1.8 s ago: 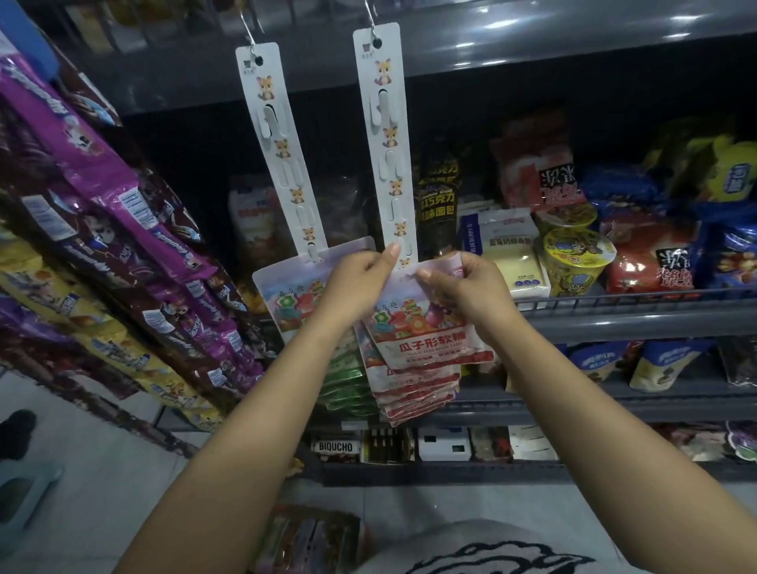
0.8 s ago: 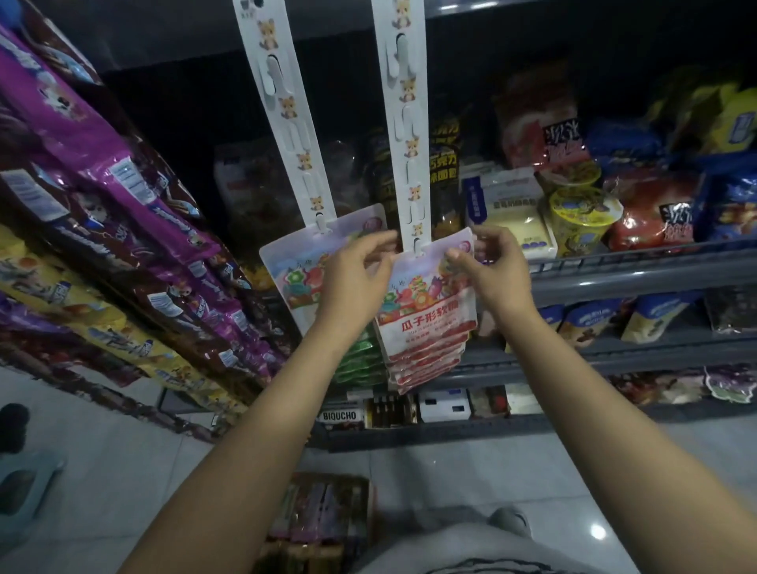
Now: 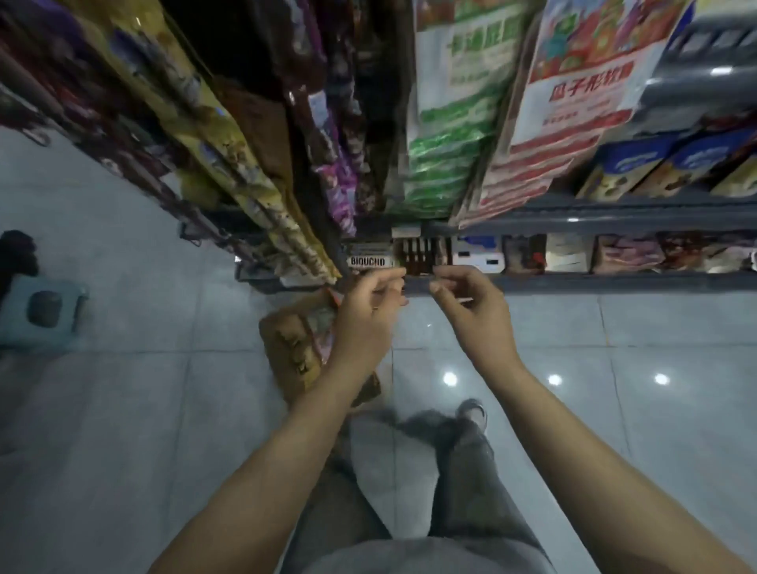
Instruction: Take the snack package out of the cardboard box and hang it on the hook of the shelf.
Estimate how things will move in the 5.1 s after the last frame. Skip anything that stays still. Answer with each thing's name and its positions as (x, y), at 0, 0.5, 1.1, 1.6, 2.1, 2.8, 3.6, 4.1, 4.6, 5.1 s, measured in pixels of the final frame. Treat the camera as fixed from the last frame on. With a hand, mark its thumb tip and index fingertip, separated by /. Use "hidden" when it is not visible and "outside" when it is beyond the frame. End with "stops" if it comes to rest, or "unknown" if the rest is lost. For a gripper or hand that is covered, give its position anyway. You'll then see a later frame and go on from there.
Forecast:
green-and-white gummy pouch: hidden (341, 333) (341, 333) (341, 336) (338, 345) (328, 368) (267, 360) (459, 268) (563, 125) outside
green-and-white gummy pouch: hidden hidden (345, 390) (345, 390) (345, 390) (333, 379) (280, 358) (553, 155) outside outside
left hand: (393, 279)/(406, 269) (327, 347)/(337, 345) (327, 366)/(333, 365) (334, 348)/(333, 352) (331, 359)/(332, 363) (324, 365)/(318, 360) (260, 328)/(270, 323) (434, 175)/(439, 175) unknown
right hand: (431, 284)/(433, 273) (341, 355)/(342, 349) (336, 366)/(339, 360) (345, 355)/(351, 349) (348, 355)/(352, 351) (334, 365)/(335, 358) (296, 348)/(294, 327) (641, 110)/(613, 127) outside unknown

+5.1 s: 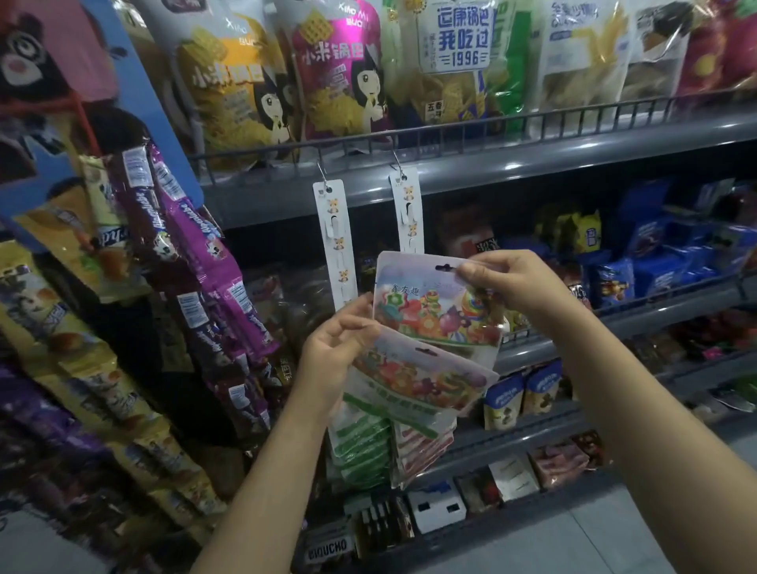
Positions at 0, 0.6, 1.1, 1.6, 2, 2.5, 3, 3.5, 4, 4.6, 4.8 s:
green-and-white gummy pouch: (414, 383) (452, 352) (443, 356) (408, 409) (354, 409) (365, 398) (363, 389) (369, 370) (357, 346) (336, 345) (334, 349)
green-and-white gummy pouch: (440, 310) (455, 286) (424, 281) (415, 336) (466, 383) (436, 405) (419, 394) (413, 368) (395, 340) (376, 343) (378, 346)
left hand: (379, 327)/(378, 332) (393, 283)/(385, 273) (370, 294)/(367, 301) (340, 348)/(341, 360) (292, 360)/(293, 370) (319, 349)/(319, 359) (337, 339)/(340, 347) (327, 315)/(324, 304) (338, 262)/(350, 285) (342, 293)/(344, 295) (340, 299)/(344, 287)
right hand: (456, 267)/(451, 272) (469, 268)/(463, 289) (436, 300)/(434, 291) (416, 314)/(408, 318) (439, 335)/(442, 348) (408, 363)/(399, 328) (382, 344)/(391, 343) (375, 323)/(380, 327) (354, 288)/(355, 279) (349, 297)/(350, 281) (355, 309)/(362, 292)

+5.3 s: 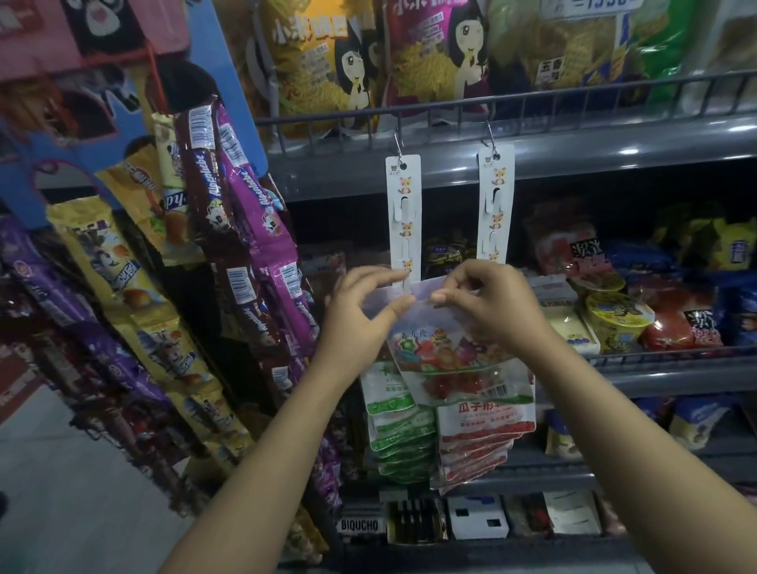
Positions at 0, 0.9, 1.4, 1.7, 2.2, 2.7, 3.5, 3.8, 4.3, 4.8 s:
green-and-white gummy pouch: (452, 347) (473, 329) (441, 322) (435, 333) (412, 354) (414, 332) (417, 327) (417, 344) (419, 342) (413, 326)
left hand: (409, 294)/(409, 271) (494, 319)/(458, 258) (463, 320)/(432, 242) (407, 278)/(426, 261) (366, 285)/(385, 287) (377, 249)/(394, 244) (401, 219)/(378, 246) (401, 220)/(401, 256) (400, 211)/(413, 230) (405, 225)/(399, 258)
right hand: (427, 294)/(444, 299) (489, 260)/(488, 270) (456, 253)/(430, 242) (440, 253)/(405, 244) (415, 270)/(418, 274) (415, 249)/(418, 258) (428, 240)/(426, 247) (432, 267)/(433, 272) (432, 263)/(432, 270) (418, 235)/(427, 231)

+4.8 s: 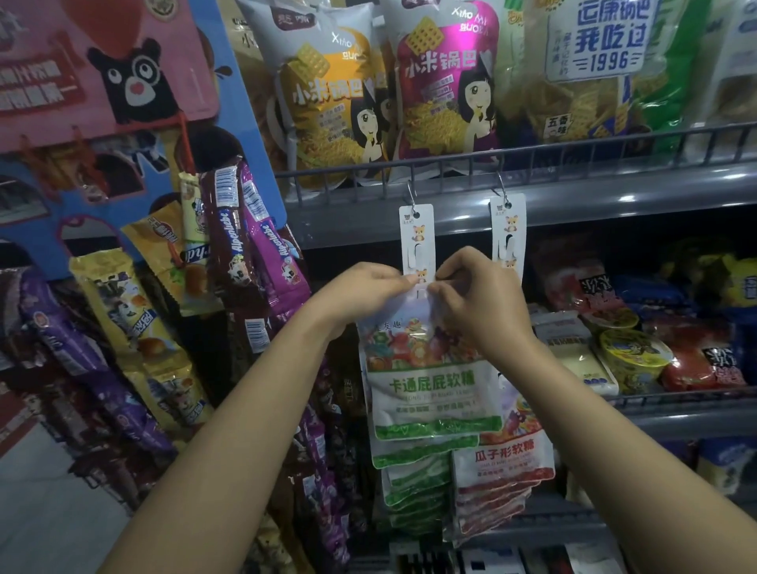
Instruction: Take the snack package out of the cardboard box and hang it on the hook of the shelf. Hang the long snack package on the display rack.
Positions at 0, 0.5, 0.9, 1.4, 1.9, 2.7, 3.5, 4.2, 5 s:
left hand: (419, 271)/(414, 304) (404, 294)/(413, 293) (400, 325)/(392, 281) (368, 544)/(376, 510) outside outside outside outside outside
right hand: (431, 280)/(440, 275) (446, 299)/(441, 299) (446, 340)/(439, 323) (415, 523)/(406, 507) outside outside outside outside outside

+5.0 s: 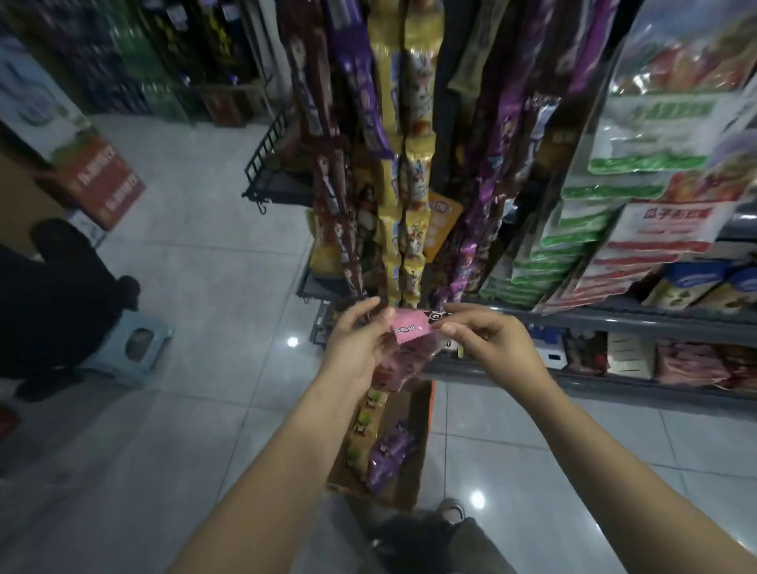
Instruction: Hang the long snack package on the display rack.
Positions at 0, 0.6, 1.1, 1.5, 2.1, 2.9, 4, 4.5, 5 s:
long pink strawberry candy strip: (409, 349) (447, 298) (483, 248) (519, 248) (510, 222) (468, 197) (426, 9) (441, 25) (425, 34)
left hand: (392, 312)/(383, 299) (429, 276)/(413, 240) (469, 187)/(446, 158) (525, 93)/(535, 83) (545, 14)/(540, 27) outside outside outside outside
right hand: (441, 327)/(433, 327) (489, 194)/(486, 215) (543, 103)/(538, 125) (545, 65)/(542, 94) (566, 6)/(544, 39) outside outside outside outside

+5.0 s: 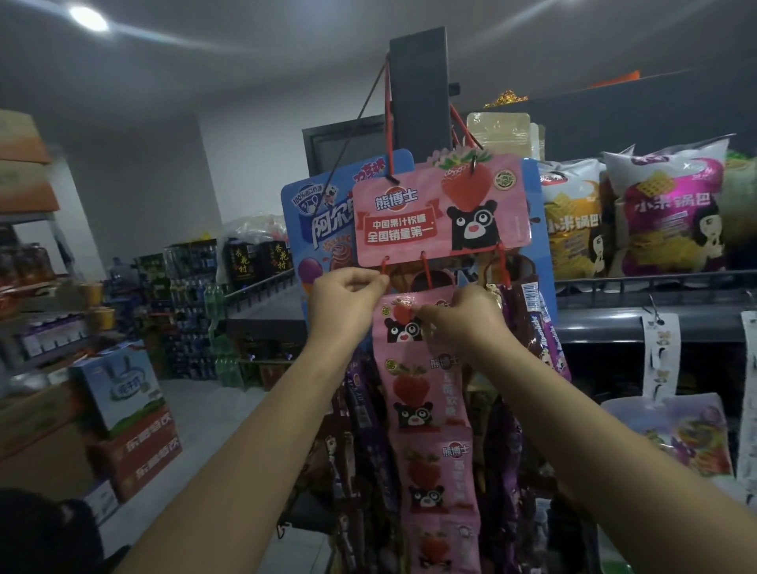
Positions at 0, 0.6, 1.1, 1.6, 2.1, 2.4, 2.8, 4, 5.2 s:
long pink strawberry candy strip: (428, 440) (427, 447) (396, 438) (398, 442) (399, 441) (410, 437) (419, 440) (418, 460) (424, 461)
left hand: (385, 274)/(385, 273) (380, 282)/(377, 273) (383, 292)/(383, 276) (378, 292)/(378, 280) (384, 291)/(380, 282) (385, 290)/(379, 281) (385, 291)/(381, 284) (371, 323)/(366, 324) (405, 280)/(398, 281)
right hand: (410, 300)/(427, 314) (395, 290)/(415, 316) (394, 269)/(396, 299) (395, 290)/(387, 289) (399, 283)/(395, 304) (398, 277)/(391, 302) (394, 294)/(390, 292) (428, 327)/(425, 310) (397, 289)/(400, 285)

